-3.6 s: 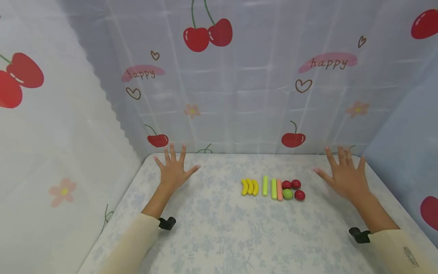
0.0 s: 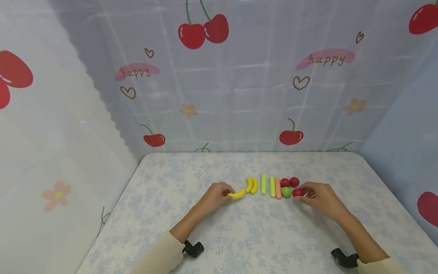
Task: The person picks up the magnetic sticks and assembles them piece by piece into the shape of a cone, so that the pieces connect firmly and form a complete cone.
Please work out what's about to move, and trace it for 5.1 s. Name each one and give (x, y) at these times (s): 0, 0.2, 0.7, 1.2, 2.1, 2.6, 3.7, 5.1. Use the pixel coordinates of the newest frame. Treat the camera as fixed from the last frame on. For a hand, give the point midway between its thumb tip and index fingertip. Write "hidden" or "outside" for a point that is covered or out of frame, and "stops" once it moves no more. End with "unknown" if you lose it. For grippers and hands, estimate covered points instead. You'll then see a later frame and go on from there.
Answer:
yellow curved magnetic stick: (237, 196) (237, 200) (238, 206) (242, 210) (243, 214) (243, 214) (241, 212) (238, 201)
red magnetic ball: (298, 193) (290, 195) (273, 199) (259, 199) (255, 204) (255, 205) (255, 206) (249, 207)
left hand: (237, 197) (237, 200) (238, 207) (241, 211) (242, 215) (243, 215) (241, 210) (240, 199)
right hand: (300, 196) (292, 198) (276, 201) (262, 201) (257, 207) (257, 207) (256, 207) (251, 209)

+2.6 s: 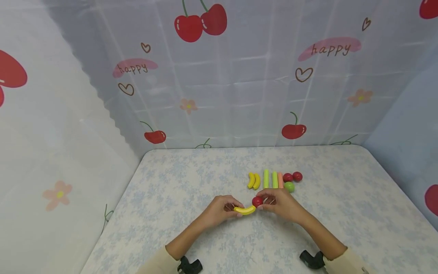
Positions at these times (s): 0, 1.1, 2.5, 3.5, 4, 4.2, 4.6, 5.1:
yellow curved magnetic stick: (245, 211) (243, 209) (239, 197) (235, 194) stops
red magnetic ball: (257, 202) (257, 203) (251, 204) (244, 206) stops
left hand: (245, 212) (243, 207) (242, 195) (242, 199) stops
right hand: (259, 203) (258, 203) (253, 206) (260, 187) (259, 181) (259, 183) (257, 186) (255, 186)

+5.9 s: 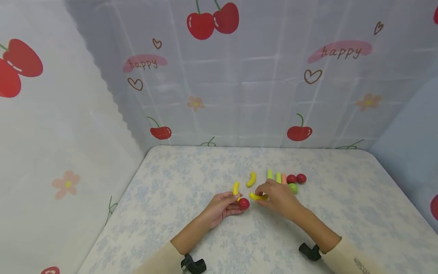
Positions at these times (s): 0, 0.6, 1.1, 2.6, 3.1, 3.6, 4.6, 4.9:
yellow curved magnetic stick: (235, 191) (234, 189) (236, 192) (241, 203) stops
yellow curved magnetic stick: (257, 197) (255, 214) (254, 216) (249, 235) stops
red magnetic ball: (244, 203) (242, 202) (244, 205) (242, 217) stops
right hand: (258, 201) (256, 216) (255, 220) (250, 230) (283, 188) (296, 185) (294, 190) (285, 188)

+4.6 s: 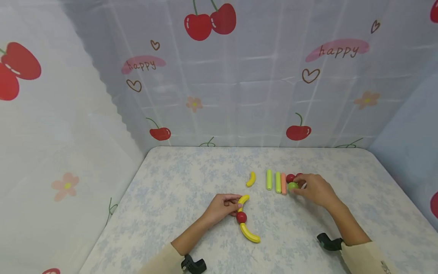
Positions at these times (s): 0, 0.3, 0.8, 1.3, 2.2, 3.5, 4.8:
yellow curved magnetic stick: (253, 180) (253, 180) (253, 180) (253, 180) (253, 180) (252, 180) (263, 190)
green magnetic ball: (292, 186) (284, 186) (265, 194) (255, 196) (251, 197) stops
right hand: (294, 189) (284, 188) (268, 196) (258, 197) (254, 196) (255, 177) (262, 187)

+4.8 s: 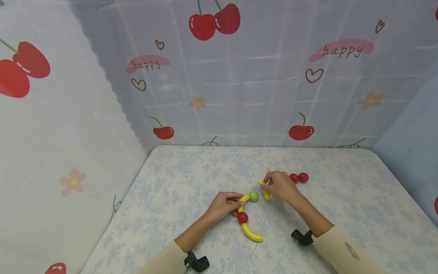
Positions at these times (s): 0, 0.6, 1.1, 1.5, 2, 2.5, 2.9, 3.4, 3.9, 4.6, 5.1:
yellow curved magnetic stick: (242, 202) (242, 202) (242, 202) (242, 202) (241, 203) (241, 203) (241, 203) (237, 207) (236, 215) (242, 225) (248, 232)
yellow curved magnetic stick: (250, 234) (250, 234) (250, 234) (250, 234) (250, 234) (250, 234) (250, 234) (254, 232) (262, 227) (267, 221) (267, 214)
yellow curved magnetic stick: (266, 190) (269, 202) (267, 203) (266, 202) (266, 202) (266, 202) (266, 202) (262, 202) (252, 197) (244, 200) (243, 205)
red magnetic ball: (243, 218) (243, 218) (243, 218) (243, 218) (243, 218) (243, 218) (242, 218) (242, 221) (249, 226) (258, 228) (264, 229)
green magnetic ball: (254, 196) (254, 196) (254, 196) (254, 196) (254, 196) (253, 196) (253, 196) (248, 198) (239, 201) (236, 210) (237, 218)
left hand: (247, 200) (247, 200) (246, 200) (247, 200) (244, 195) (258, 189) (262, 193) (257, 195) (248, 196) (245, 201) (246, 205)
right hand: (264, 186) (267, 199) (265, 202) (264, 201) (269, 205) (260, 230) (254, 239) (260, 235) (267, 227) (266, 219) (264, 217)

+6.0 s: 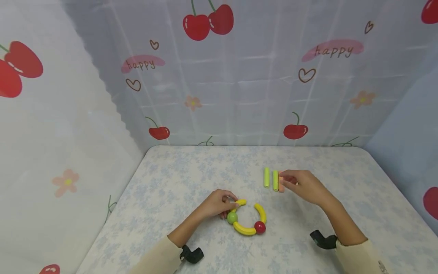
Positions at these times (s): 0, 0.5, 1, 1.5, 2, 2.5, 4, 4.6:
red magnetic ball: (297, 175) (297, 175) (297, 175) (297, 176) (298, 174) (288, 174) (252, 198) (250, 200)
right hand: (282, 181) (299, 169) (300, 172) (298, 176) (298, 173) (287, 173) (254, 198) (253, 200)

